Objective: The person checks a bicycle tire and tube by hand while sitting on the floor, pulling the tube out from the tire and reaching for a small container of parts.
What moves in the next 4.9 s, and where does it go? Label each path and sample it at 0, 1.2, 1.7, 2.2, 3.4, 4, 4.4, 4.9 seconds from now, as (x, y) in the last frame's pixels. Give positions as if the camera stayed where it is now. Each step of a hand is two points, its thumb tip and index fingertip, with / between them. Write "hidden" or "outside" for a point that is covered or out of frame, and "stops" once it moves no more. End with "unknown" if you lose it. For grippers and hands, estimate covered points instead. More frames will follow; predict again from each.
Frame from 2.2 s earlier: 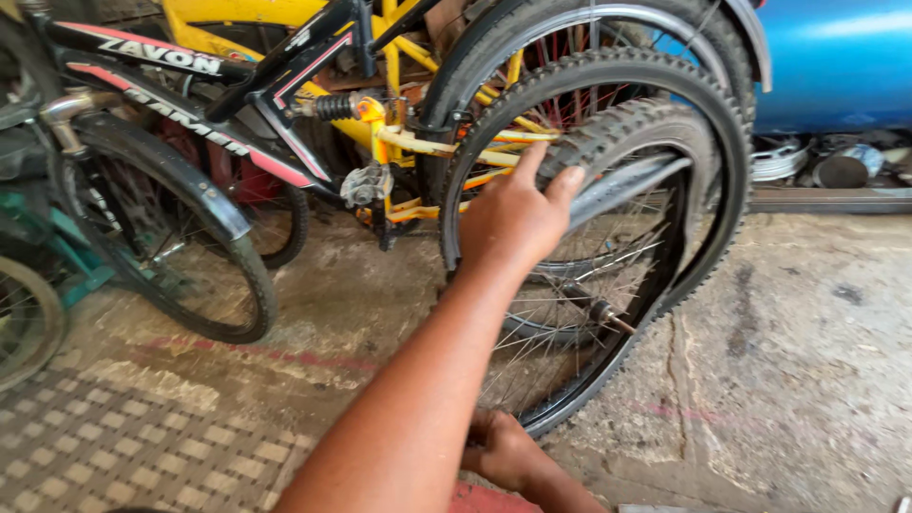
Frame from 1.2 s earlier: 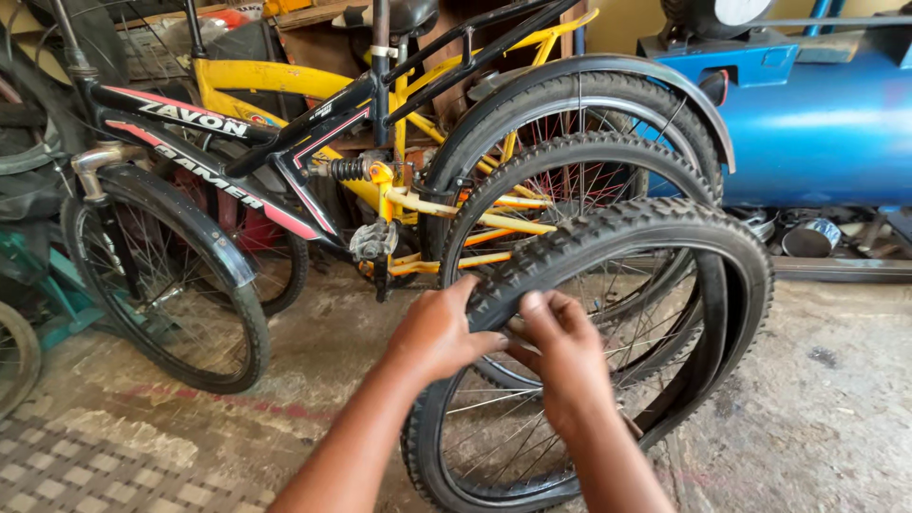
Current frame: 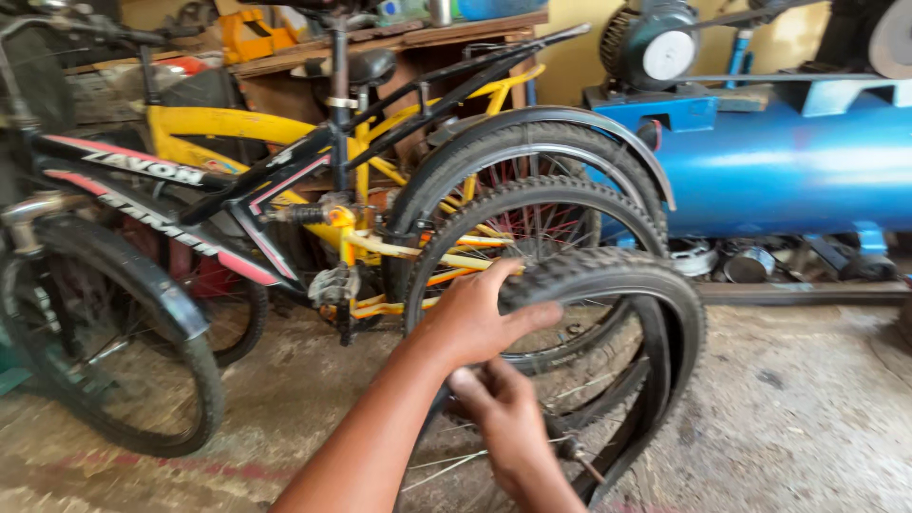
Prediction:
spoked bicycle wheel with knobby black tire and inner tube: (556, 413) (591, 403) (631, 398) (651, 398) (557, 385) (610, 389) (612, 391) (602, 388)
left hand: (553, 314)/(513, 257) (498, 379)/(466, 344) (537, 376)/(485, 345) (533, 389)/(481, 355) (515, 303)/(462, 291) (496, 370)/(451, 339) (491, 382)/(465, 351) (505, 386)/(475, 342)
right hand: (458, 373)/(454, 358) (692, 267)/(678, 264) (771, 275)/(752, 279) (808, 273)/(780, 272) (754, 334)/(745, 357) (672, 247)/(685, 231) (688, 253)/(720, 233) (532, 312)/(536, 328)

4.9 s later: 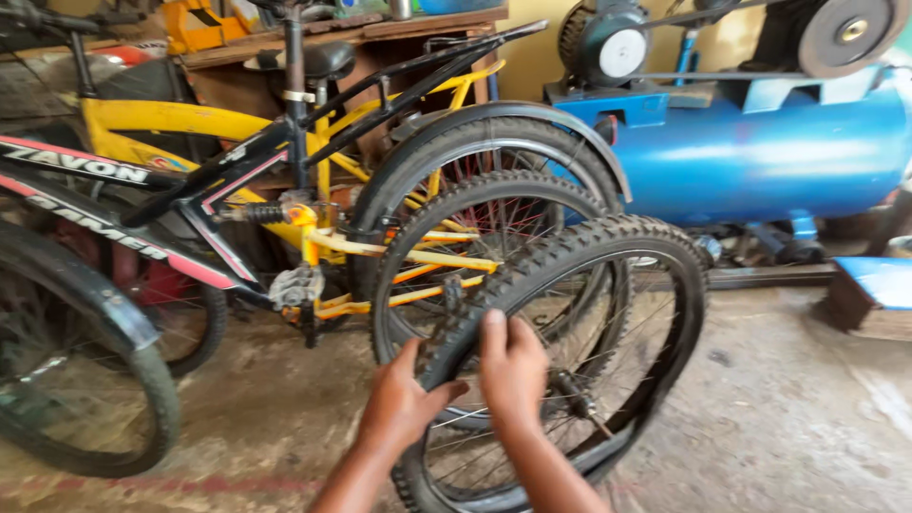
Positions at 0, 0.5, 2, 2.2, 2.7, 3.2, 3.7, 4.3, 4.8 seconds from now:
spoked bicycle wheel with knobby black tire and inner tube: (559, 382) (521, 403) (538, 413) (541, 408) (564, 396) (582, 393) (572, 392) (560, 385) (553, 393)
left hand: (466, 387)/(434, 346) (434, 345)/(395, 282) (476, 354)/(468, 301) (471, 332)/(442, 282) (448, 372)/(416, 317) (496, 332)/(445, 291) (491, 360)/(432, 311) (463, 355)/(450, 316) (493, 320)/(454, 264)
right hand: (489, 312)/(493, 328) (582, 264)/(575, 281) (495, 322)/(523, 270) (508, 296)/(530, 245) (568, 268)/(604, 235) (437, 422)/(443, 405) (419, 444)/(403, 417) (452, 398)/(452, 412) (474, 329)/(467, 326)

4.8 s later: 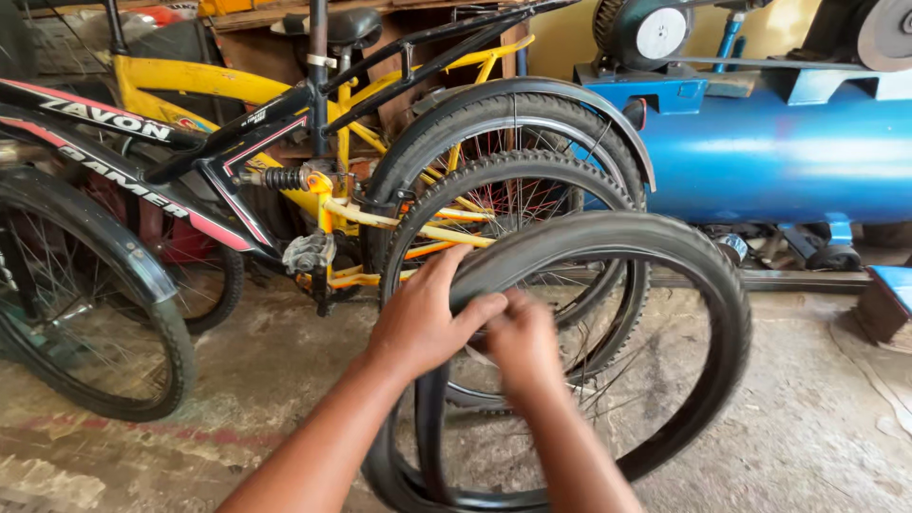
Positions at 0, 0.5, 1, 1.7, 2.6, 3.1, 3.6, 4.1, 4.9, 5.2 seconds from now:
spoked bicycle wheel with knobby black tire and inner tube: (559, 378) (562, 384) (564, 385) (546, 397) (511, 420) (504, 398) (498, 382) (505, 382) (552, 397) (535, 404)
left hand: (502, 298)/(466, 239) (521, 294)/(477, 228) (533, 310)/(479, 253) (472, 326)/(457, 267) (431, 344)/(414, 280) (406, 344)/(378, 297) (392, 346)/(373, 311) (417, 346)/(372, 317) (451, 349)/(445, 312) (450, 339)/(438, 299)
right hand: (482, 307)/(476, 305) (487, 336)/(474, 329) (464, 357)/(453, 333) (530, 284)/(569, 229) (493, 289)/(533, 229) (425, 362)/(437, 340) (342, 424)/(352, 396) (374, 417)/(369, 392) (397, 411)/(401, 420) (474, 381)/(477, 409)

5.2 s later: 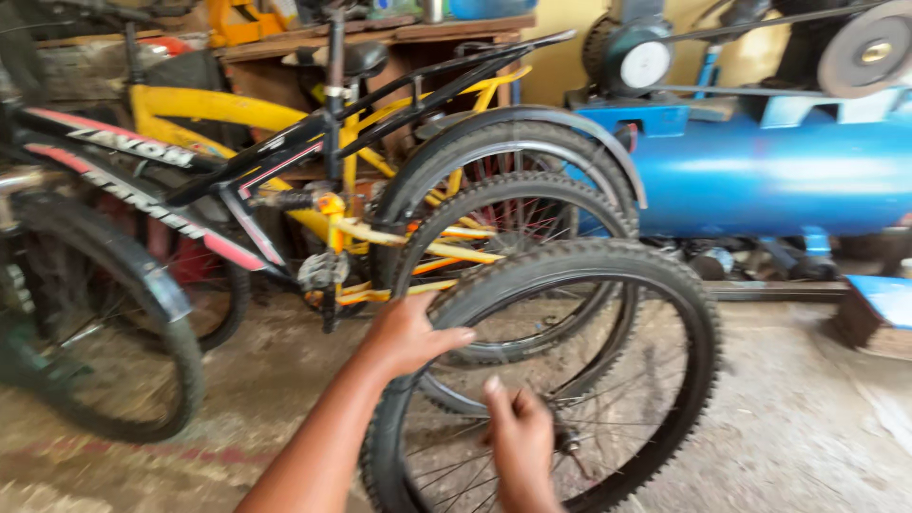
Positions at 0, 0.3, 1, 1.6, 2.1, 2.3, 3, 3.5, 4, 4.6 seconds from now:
spoked bicycle wheel with knobby black tire and inner tube: (547, 399) (528, 405) (467, 397) (500, 375) (517, 374) (525, 376) (512, 374) (524, 360) (538, 359) (511, 374)
left hand: (469, 340)/(455, 305) (444, 357)/(431, 321) (451, 333)/(426, 284) (416, 343)/(378, 318) (430, 348)/(377, 313) (431, 354)/(384, 315) (437, 340)/(399, 308) (460, 325)/(416, 288) (475, 317)/(433, 290) (457, 328)/(399, 274)
right hand: (489, 381)/(492, 407) (548, 297)/(584, 223) (580, 298)/(612, 252) (353, 436)/(391, 389) (379, 429)/(367, 408) (392, 438)/(384, 411) (373, 461)/(364, 440) (383, 442)/(373, 421) (469, 355)/(441, 337) (472, 338)/(466, 330)

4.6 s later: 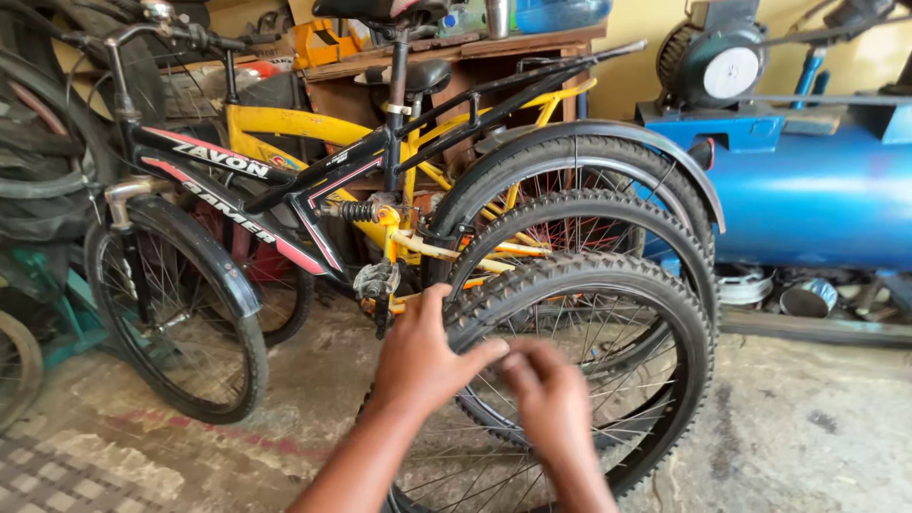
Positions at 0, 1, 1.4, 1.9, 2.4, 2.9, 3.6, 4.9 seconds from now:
spoked bicycle wheel with knobby black tire and inner tube: (549, 406) (517, 409) (513, 399) (518, 388) (522, 393) (516, 399) (507, 399) (527, 411)
left hand: (494, 350)/(441, 289) (482, 354)/(472, 298) (478, 336)/(457, 288) (478, 353)/(465, 285) (487, 351)/(471, 285) (472, 344)/(463, 332) (427, 323)/(434, 327) (472, 377)/(476, 347)
right hand: (511, 362)/(506, 353) (530, 356)/(530, 293) (516, 317)/(551, 304) (486, 305)/(512, 314) (493, 304)/(506, 307) (508, 307)/(514, 308) (451, 350)/(435, 355) (506, 347)/(523, 298)

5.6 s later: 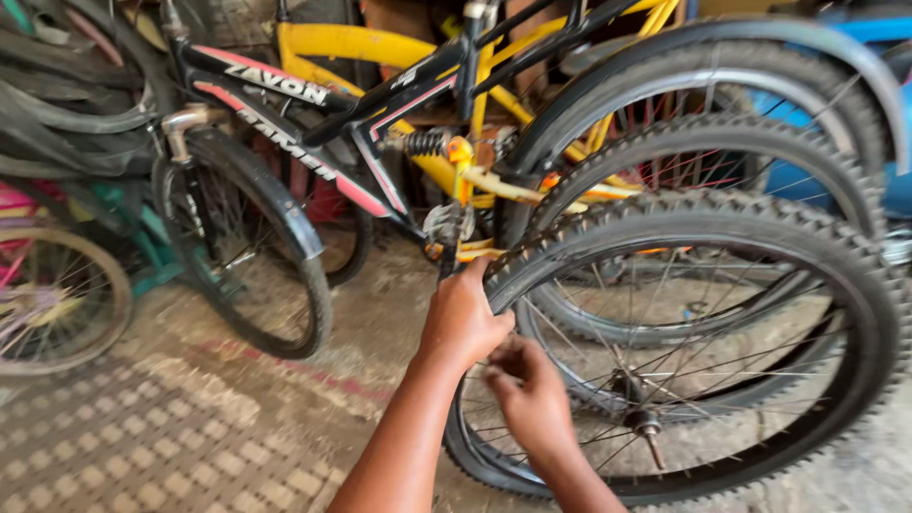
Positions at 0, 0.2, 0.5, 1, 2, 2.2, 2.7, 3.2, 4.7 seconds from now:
spoked bicycle wheel with knobby black tire and inner tube: (653, 373) (643, 366) (643, 360) (644, 369) (685, 367) (685, 371) (703, 388) (703, 384) (816, 392)
left hand: (508, 309)/(496, 257) (505, 313)/(490, 263) (515, 305)/(492, 267) (515, 336)/(499, 298) (608, 272)/(550, 260) (605, 268)/(570, 261) (619, 313)/(570, 235) (681, 307)/(707, 226) (814, 250)/(843, 203)
right hand: (491, 367)/(495, 349) (465, 371)/(460, 350) (466, 380)/(453, 355) (464, 366)/(481, 340) (491, 356)/(495, 331) (493, 349)/(506, 328) (604, 268)/(580, 265) (879, 348)/(857, 350) outside

